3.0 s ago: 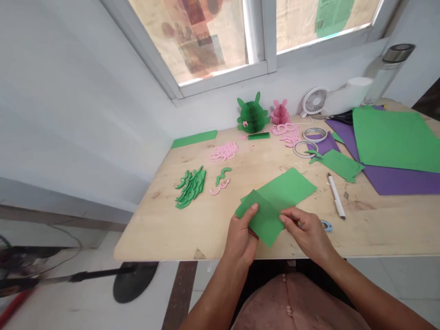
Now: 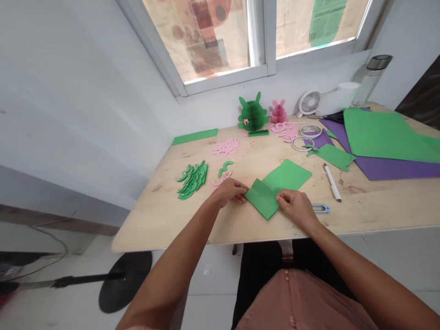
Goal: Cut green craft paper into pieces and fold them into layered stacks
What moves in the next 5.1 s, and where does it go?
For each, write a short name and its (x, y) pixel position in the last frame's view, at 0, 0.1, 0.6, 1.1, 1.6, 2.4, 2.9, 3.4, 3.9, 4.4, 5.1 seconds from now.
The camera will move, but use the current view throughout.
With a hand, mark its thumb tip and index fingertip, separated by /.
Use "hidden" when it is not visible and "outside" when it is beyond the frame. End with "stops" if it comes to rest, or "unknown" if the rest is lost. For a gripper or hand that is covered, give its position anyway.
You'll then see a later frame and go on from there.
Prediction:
small green paper rectangle: (263, 199) (263, 199) (262, 199) (254, 200) (252, 203) (255, 204) (257, 201) (257, 207) hidden hidden hidden
long green paper sheet: (278, 187) (279, 187) (279, 187) (265, 187) (262, 188) (260, 189) (257, 188) stops
left hand: (249, 192)/(249, 192) (249, 193)/(249, 192) (249, 195)/(248, 191) (239, 199)/(236, 193) (237, 204)/(233, 198) (243, 215)/(248, 212) (245, 212)/(249, 215) (243, 217)/(249, 215) (243, 204)/(245, 207) (245, 201)/(243, 205) (243, 199)/(246, 192)
right hand: (277, 197)/(278, 206) (278, 197)/(277, 205) (277, 198)/(276, 203) (286, 193)/(281, 194) (255, 222)/(254, 215) (260, 212)/(260, 219) (269, 211)/(264, 209) (271, 214)/(266, 217) (269, 200)/(268, 200) (270, 200)/(267, 195) (269, 199)/(266, 193)

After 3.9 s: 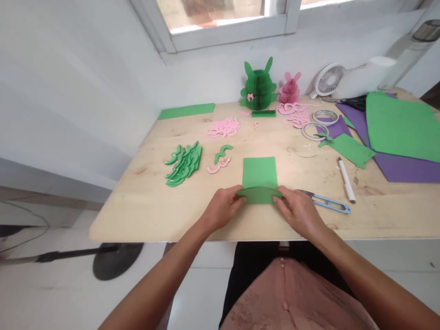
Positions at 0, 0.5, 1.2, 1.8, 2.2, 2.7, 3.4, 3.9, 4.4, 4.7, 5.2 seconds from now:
left hand: (245, 200)/(247, 203) (247, 197)/(245, 201) (245, 194)/(248, 185) (243, 194)/(241, 199) (243, 198)/(241, 204) (244, 203)/(245, 207) (242, 199)/(239, 207) (241, 198)/(238, 206) (241, 198)/(243, 202) stops
right hand: (276, 198)/(273, 197) (276, 197)/(272, 191) (274, 196)/(271, 188) (274, 196)/(274, 197) (275, 198)/(275, 203) (278, 201)/(275, 206) (277, 199)/(278, 205) (276, 197)/(281, 207) (276, 196)/(280, 206) (276, 196)/(273, 188) (277, 199)/(272, 181)

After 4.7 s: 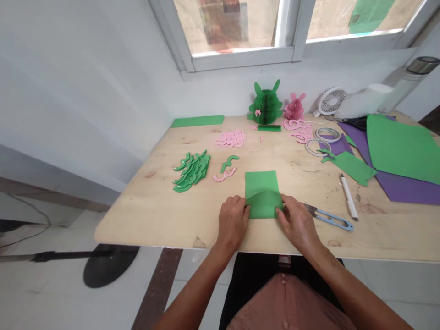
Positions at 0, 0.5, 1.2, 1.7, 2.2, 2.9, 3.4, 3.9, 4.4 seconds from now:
left hand: (244, 208)/(247, 212) (245, 207)/(247, 212) (245, 207)/(247, 212) (245, 206)/(247, 208) (247, 208)/(250, 197) (255, 218)/(260, 216) (253, 224)/(261, 217) (256, 239)/(258, 219) (244, 231)/(247, 212)
right hand: (279, 208)/(276, 200) (280, 211)/(276, 193) (273, 214)/(267, 204) (262, 205)/(258, 191) (262, 205)/(258, 193) (262, 205)/(259, 195) (271, 213)/(264, 203) (275, 237)/(269, 221) (280, 238)/(273, 223)

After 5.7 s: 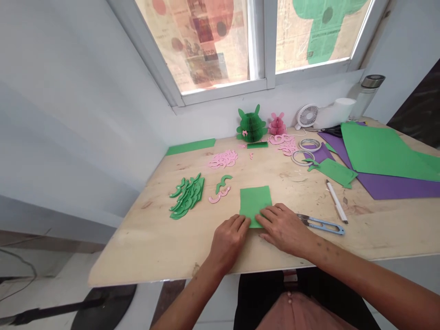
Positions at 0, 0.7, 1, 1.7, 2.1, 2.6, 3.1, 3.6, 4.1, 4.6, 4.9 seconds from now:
long green paper sheet: (256, 206) (254, 211) (253, 213) (252, 205) (253, 204) (253, 203) (253, 203) (254, 203) (252, 207) (255, 206) (260, 220)
left hand: (244, 226)/(251, 222) (229, 235)/(245, 221) (231, 233)/(246, 225) (237, 213)/(238, 197) (249, 214)/(247, 192) (254, 215)/(251, 194) (248, 204)/(247, 188) (252, 206)/(251, 193) (254, 207)/(251, 200) (246, 209)/(250, 211) (253, 225)/(259, 225)
right hand: (260, 231)/(259, 222) (263, 227)/(256, 227) (266, 227)/(257, 227) (265, 208)/(264, 187) (265, 207)/(265, 184) (265, 207)/(267, 185) (266, 208)/(265, 186) (266, 208)/(265, 190) (267, 211)/(264, 196) (273, 210)/(270, 189) (275, 225)/(263, 210)

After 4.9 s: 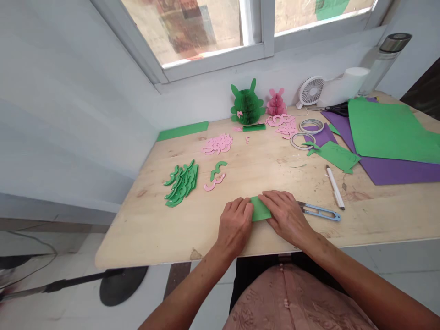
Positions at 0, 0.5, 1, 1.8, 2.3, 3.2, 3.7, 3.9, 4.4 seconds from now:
long green paper sheet: (255, 209) (257, 215) (256, 216) (250, 217) (248, 217) (249, 218) (248, 218) (248, 218) (248, 214)
left hand: (247, 214)/(254, 214) (257, 230)/(258, 215) (257, 231)/(255, 221) (241, 232)/(243, 220) (237, 230)/(242, 221) (239, 223)/(246, 219) (238, 216)/(246, 214) (239, 213)/(245, 212) (237, 206)/(241, 210)
right hand: (269, 213)/(258, 199) (270, 214)/(259, 207) (275, 227)/(257, 214) (264, 230)/(255, 215) (265, 227)/(255, 215) (264, 225)/(253, 217) (260, 251)/(245, 245) (252, 261)/(238, 252) (244, 252)/(238, 233)

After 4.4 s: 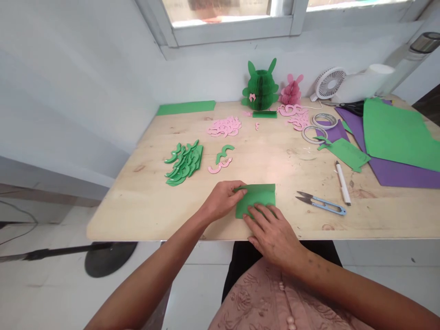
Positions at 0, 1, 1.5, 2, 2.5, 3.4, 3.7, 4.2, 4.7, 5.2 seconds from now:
left hand: (247, 191)/(250, 196) (248, 186)/(249, 194) (250, 188)/(248, 195) (249, 190)/(250, 197) (249, 194)/(255, 195) (244, 211)/(254, 205) (247, 215)/(255, 207) (250, 221)/(255, 209) (248, 223)/(254, 215) (248, 225)/(254, 219)
right hand: (249, 236)/(244, 218) (245, 227)/(240, 209) (243, 227)/(239, 208) (241, 227)/(238, 208) (238, 225)/(237, 210) (242, 244)/(240, 226) (263, 242)/(253, 233) (266, 219)/(260, 213) (269, 222)/(261, 214) (268, 221)/(262, 218)

